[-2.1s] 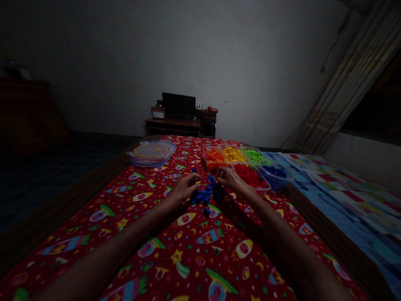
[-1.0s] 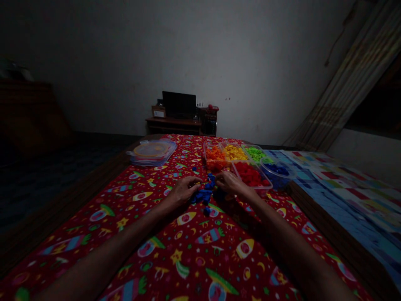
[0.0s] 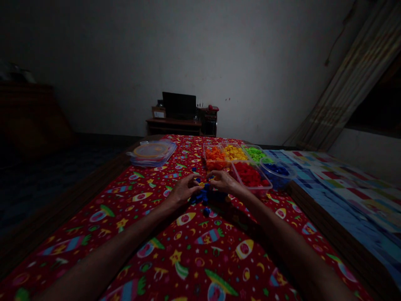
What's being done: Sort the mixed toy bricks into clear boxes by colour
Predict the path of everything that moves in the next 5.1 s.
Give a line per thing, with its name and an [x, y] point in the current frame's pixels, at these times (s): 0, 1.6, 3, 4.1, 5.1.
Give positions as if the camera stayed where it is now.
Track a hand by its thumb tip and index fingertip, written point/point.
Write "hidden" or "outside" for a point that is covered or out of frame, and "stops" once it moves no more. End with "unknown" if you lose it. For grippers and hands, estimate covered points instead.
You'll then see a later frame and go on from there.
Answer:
left hand: [202, 188]/[202, 179] [184, 183]/[191, 182] [185, 184]/[192, 184] [186, 184]/[192, 186] [188, 181]/[194, 179]
right hand: [211, 183]/[205, 181] [232, 141]/[235, 138] [215, 174]/[212, 176] [239, 167]/[233, 166] [219, 171]/[218, 172]

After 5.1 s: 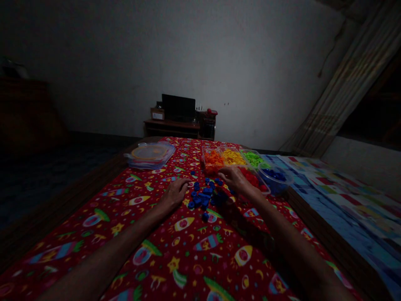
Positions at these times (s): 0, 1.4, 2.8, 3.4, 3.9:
handful of blue bricks: hidden [197, 187] [200, 184] [266, 156] hidden
left hand: [188, 184]/[193, 183] [194, 189]/[198, 185] [198, 186]/[194, 185] [194, 182]/[194, 185] [197, 189]/[198, 190]
right hand: [219, 175]/[218, 176] [200, 190]/[198, 190] [198, 181]/[193, 185] [261, 155]/[259, 156] [265, 156]/[262, 157]

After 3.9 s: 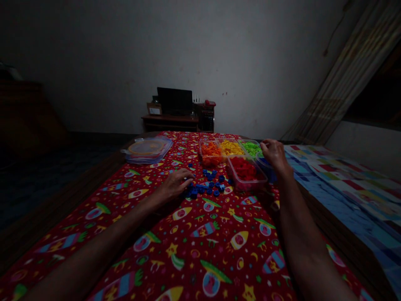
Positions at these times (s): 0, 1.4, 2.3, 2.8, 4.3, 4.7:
handful of blue bricks: hidden [198, 176] [195, 179] [249, 145] hidden hidden
left hand: [193, 180]/[194, 181] [195, 178]/[191, 185] [193, 182]/[189, 189] [190, 183]/[188, 185] [188, 186]/[191, 183] [184, 183]/[188, 178]
right hand: [261, 144]/[259, 145] [195, 183]/[193, 179] [193, 187]/[190, 180] [243, 147]/[244, 146] [200, 192]/[196, 190] [198, 198]/[187, 196]

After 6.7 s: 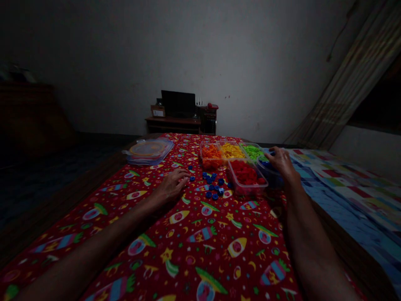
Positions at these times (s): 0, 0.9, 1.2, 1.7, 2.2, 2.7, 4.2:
handful of blue bricks: hidden hidden hidden hidden [201, 183] [201, 183] [206, 174]
left hand: [188, 178]/[190, 179] [217, 176]/[219, 172] [232, 190]/[231, 185] [212, 183]/[212, 187] [197, 182]/[201, 178] [197, 189]/[193, 190] [203, 174]/[203, 173]
right hand: [266, 153]/[266, 151] [225, 169]/[221, 172] [226, 165]/[223, 168] [220, 173]/[217, 176] [205, 187]/[204, 186] [209, 175]/[212, 183] [206, 169]/[204, 177]

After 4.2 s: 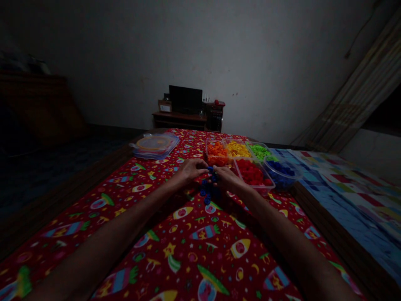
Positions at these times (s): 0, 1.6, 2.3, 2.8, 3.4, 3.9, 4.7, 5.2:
handful of blue bricks: [212, 171] hidden [214, 178] [210, 186] [213, 175] [274, 150] hidden hidden
left hand: [208, 172]/[208, 171] [202, 183]/[210, 183] [198, 182]/[201, 182] [200, 186]/[200, 188] [210, 176]/[216, 163] [215, 183]/[218, 179] [208, 179]/[208, 180] [211, 181]/[211, 169]
right hand: [212, 167]/[210, 174] [219, 178]/[214, 180] [215, 182]/[210, 179] [211, 187]/[208, 184] [210, 168]/[211, 172] [270, 146]/[268, 146] [220, 201]/[218, 197] [213, 185]/[210, 181]

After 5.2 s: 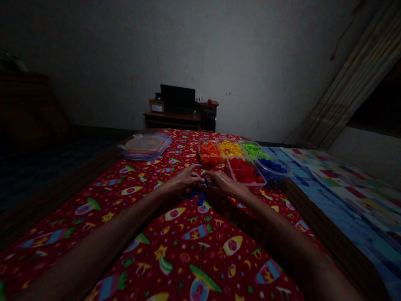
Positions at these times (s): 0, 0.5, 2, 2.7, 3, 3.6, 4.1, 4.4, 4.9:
left hand: [204, 181]/[204, 169] [202, 180]/[202, 170] [195, 192]/[199, 191] [198, 181]/[196, 182] [204, 177]/[207, 172] [200, 171]/[202, 170] [197, 189]/[201, 178] [204, 208]/[206, 187] [195, 194]/[202, 180]
right hand: [206, 185]/[202, 180] [206, 184]/[201, 179] [206, 185]/[205, 186] [206, 174]/[206, 174] [208, 166]/[204, 174] [204, 175]/[206, 173] [241, 148]/[240, 152] [271, 151]/[269, 153] [223, 167]/[221, 172]

